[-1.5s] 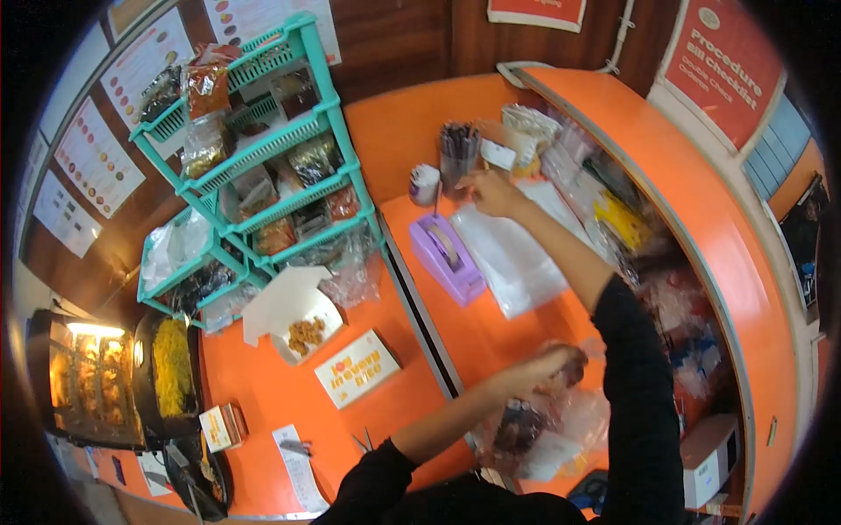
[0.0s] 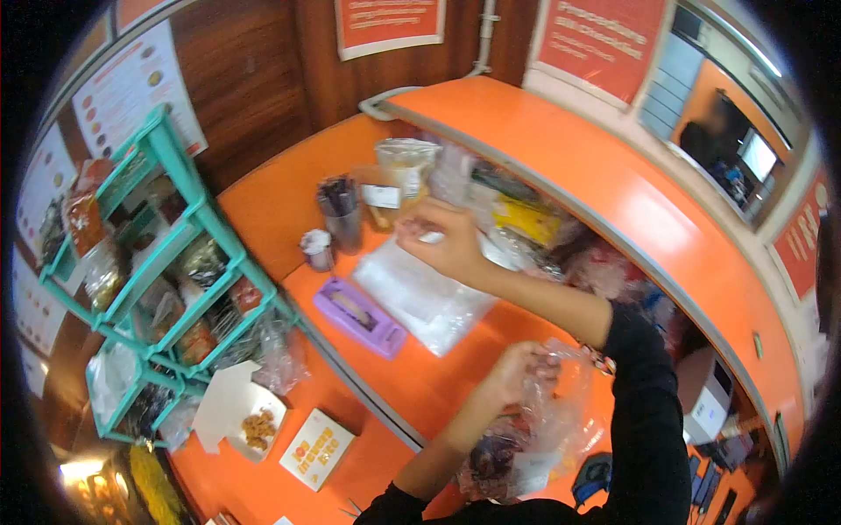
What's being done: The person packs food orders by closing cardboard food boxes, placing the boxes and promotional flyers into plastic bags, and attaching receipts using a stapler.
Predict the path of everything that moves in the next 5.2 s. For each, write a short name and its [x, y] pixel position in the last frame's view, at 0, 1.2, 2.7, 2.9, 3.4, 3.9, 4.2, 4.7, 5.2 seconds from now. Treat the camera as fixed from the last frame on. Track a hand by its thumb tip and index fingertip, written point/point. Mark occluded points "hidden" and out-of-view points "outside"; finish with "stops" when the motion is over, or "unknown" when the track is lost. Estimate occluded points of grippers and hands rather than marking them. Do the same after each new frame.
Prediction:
filled plastic bag with receipt: [526, 440] [514, 442] [515, 434] stops
left hand: [537, 343]/[548, 351] [555, 358]/[554, 357] [557, 340]/[562, 326] [556, 339]/[561, 326] [565, 344]/[563, 336] [553, 344]/[550, 336] [551, 351]/[549, 329] [546, 412]/[530, 382] [478, 425]/[464, 403]
right hand: [407, 232]/[409, 225] [601, 343]/[604, 335] [593, 337]/[596, 337] [593, 340]/[597, 339] [583, 334]/[586, 330] [605, 354]/[604, 349] [711, 471]/[713, 466] [728, 460]/[735, 453] [734, 471]/[737, 468]

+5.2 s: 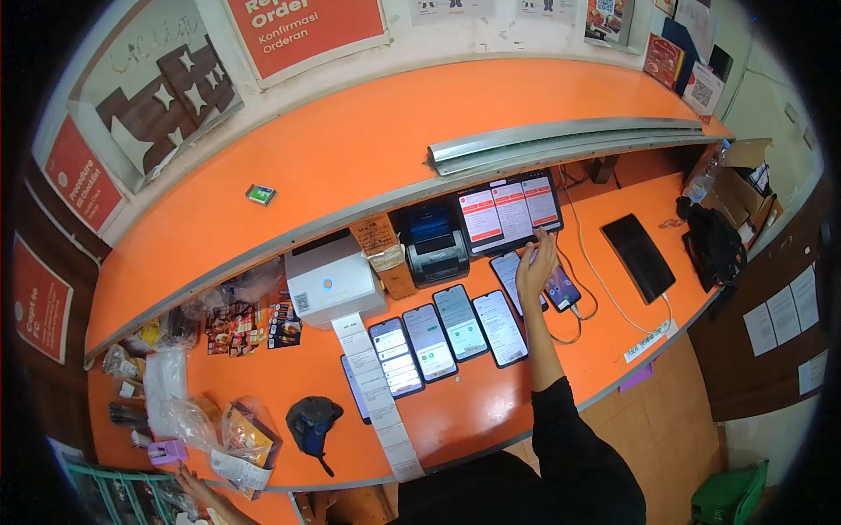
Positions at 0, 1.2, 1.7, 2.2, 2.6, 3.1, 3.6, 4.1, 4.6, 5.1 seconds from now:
filled plastic bag with receipt: [233, 442] [238, 437] [241, 436] [285, 418] [306, 412] [299, 434] stops
black and blue cloth pouch: [313, 423] [313, 423] [303, 429] [391, 465] [594, 345] hidden hidden hidden hidden hidden
left hand: [179, 465]/[176, 458] [178, 402]/[167, 405] [183, 399]/[190, 395] [226, 382]/[233, 374] [253, 366]/[257, 356] [219, 483]/[207, 477] outside outside [188, 489]/[183, 485] [176, 406]/[156, 394]
right hand: [532, 241]/[537, 229] [371, 339]/[364, 335] [299, 436]/[282, 418] [398, 465]/[388, 456] [597, 351]/[592, 338] [217, 446]/[222, 445] [161, 408]/[161, 397] [134, 366]/[135, 364] [154, 363]/[156, 360] [173, 373]/[172, 377]

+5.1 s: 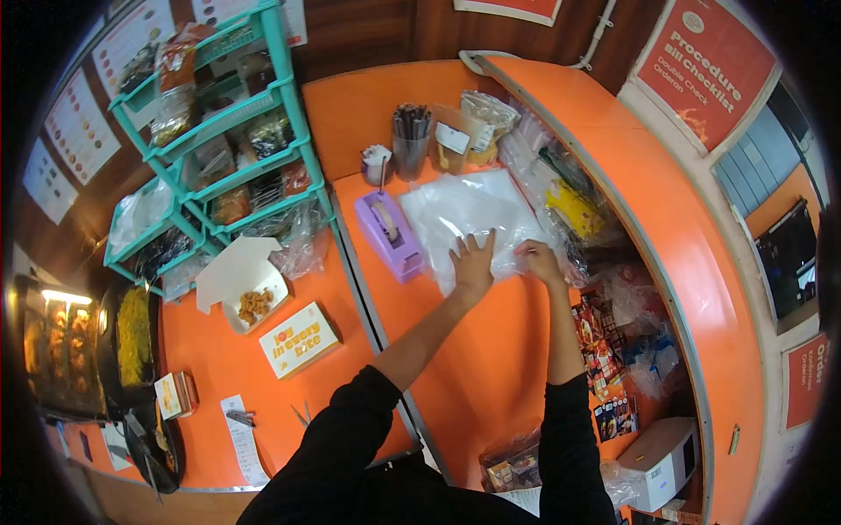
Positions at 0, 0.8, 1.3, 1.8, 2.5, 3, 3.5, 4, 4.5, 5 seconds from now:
clear plastic bag: [484, 223] [491, 235] [434, 361] outside outside outside [284, 492] [291, 519] [309, 515] [339, 492]
left hand: [486, 266]/[493, 226] [478, 249]/[490, 210] [370, 344]/[408, 313] outside [270, 481]/[264, 464] outside [280, 509]/[275, 500] [283, 505]/[279, 496] [256, 476]/[248, 460] [297, 504]/[293, 494]
right hand: [526, 251]/[519, 247] [522, 200]/[519, 202] [365, 421]/[374, 400] outside outside outside [341, 505]/[353, 504] [333, 521]/[333, 522] outside [386, 502]/[380, 480]

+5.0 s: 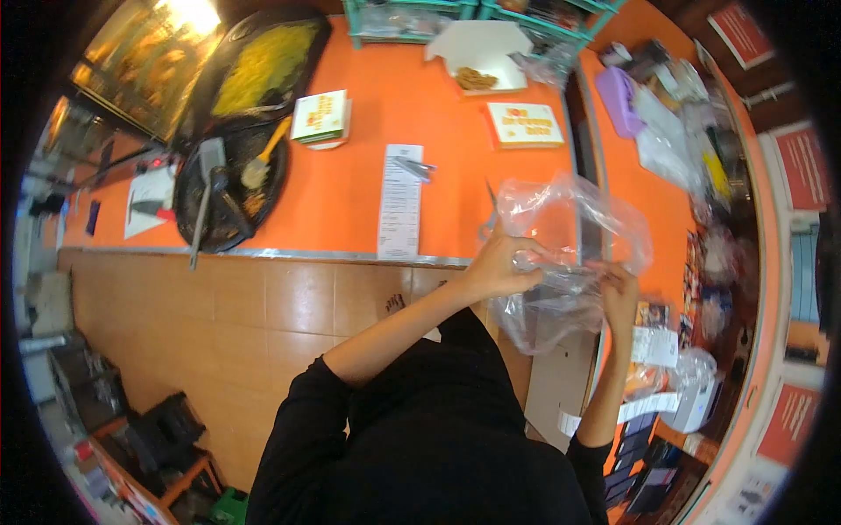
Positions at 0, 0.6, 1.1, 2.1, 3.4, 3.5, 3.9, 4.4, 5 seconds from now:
clear plastic bag: [565, 260] [639, 217] [663, 240] stops
yellow and brown flyer: hidden hidden [694, 250] [714, 228] [696, 253] [696, 253] [703, 254] [718, 206] hidden
orange takeaway flyer: hidden hidden hidden [691, 286] [696, 283] [697, 282] [707, 260] [719, 226] [691, 239]
black promotional flyer: hidden [685, 338] [685, 338] [685, 338] [685, 338] [685, 338] [685, 338] [684, 332] [689, 248]
left hand: [517, 260]/[527, 243] [592, 196]/[592, 171] [647, 198]/[656, 182] [711, 228]/[721, 224] [701, 250]/[701, 255] [703, 252]/[700, 256] [716, 250]/[712, 262] [718, 220]/[724, 205] [696, 236]/[692, 245]
right hand: [605, 283]/[604, 260] [682, 256]/[687, 252] [698, 250]/[700, 252] [693, 293]/[696, 295] [690, 293]/[694, 290] [693, 294]/[695, 292] [712, 283]/[710, 281] [685, 332]/[690, 337] [709, 281]/[710, 274]

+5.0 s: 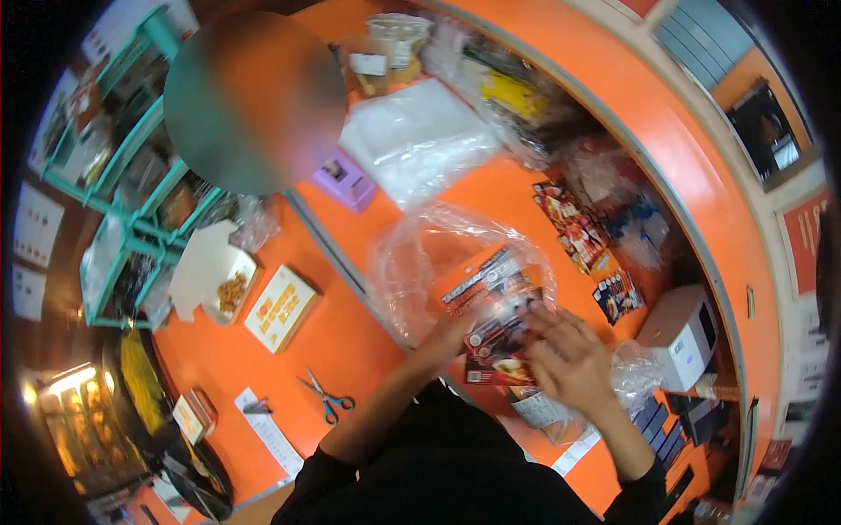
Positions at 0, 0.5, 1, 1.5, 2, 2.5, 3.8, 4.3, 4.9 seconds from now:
clear plastic bag: [440, 269] [440, 269] [443, 269] [462, 274] stops
orange takeaway flyer: [484, 312] [503, 257] hidden hidden hidden hidden hidden hidden hidden
black promotional flyer: [499, 308] [502, 255] [461, 265] [402, 284] [402, 284] hidden hidden hidden hidden
large closed printed food box: [281, 308] [281, 308] [281, 308] [286, 300] [286, 296] [507, 262] [482, 268] stops
small green-sided food box: [188, 419] [188, 419] [188, 419] [188, 419] [188, 419] [188, 419] [188, 419] [189, 414] [267, 339]
small orange-sided food box: [204, 411] [204, 411] [204, 411] [204, 411] [204, 411] [204, 411] [192, 408] [182, 425] [196, 385]
left hand: [488, 304]/[501, 302] [422, 288]/[412, 255] [387, 299]/[374, 252] [294, 328]/[258, 296] [285, 333]/[270, 287] [468, 304]/[497, 238] [194, 408]/[164, 419] [210, 451]/[176, 429] [213, 392]/[185, 368]
right hand: [550, 344]/[547, 330] [499, 253]/[497, 231] [484, 253]/[470, 225] [294, 266]/[290, 258] [341, 200]/[345, 203] [505, 309]/[503, 291] [200, 355]/[201, 355] [206, 429]/[178, 403] [314, 207]/[324, 192]

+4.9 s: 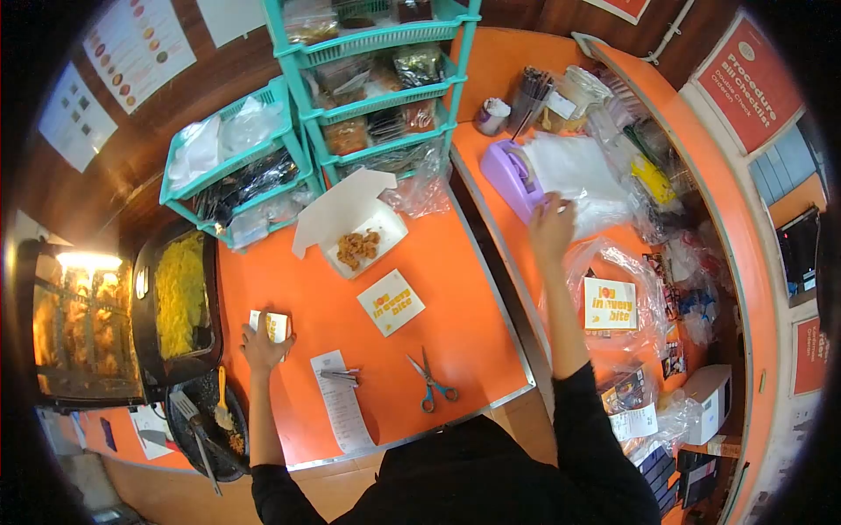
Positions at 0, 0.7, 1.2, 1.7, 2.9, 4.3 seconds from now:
small green-sided food box: [390, 302] [390, 302] [390, 302] [390, 302] [524, 290] [607, 301]
small orange-sided food box: [271, 328] [299, 305] [505, 279] [629, 302] [646, 295] hidden
left hand: [290, 342]/[264, 305] [311, 311]/[286, 271] [522, 296]/[506, 234] [621, 329]/[632, 268] [525, 320]/[535, 256] [329, 278]/[319, 270]
right hand: [525, 206]/[534, 197] [550, 211]/[552, 216] [508, 278]/[511, 280] [649, 310]/[638, 294] [628, 272]/[632, 263] [387, 238]/[391, 232]

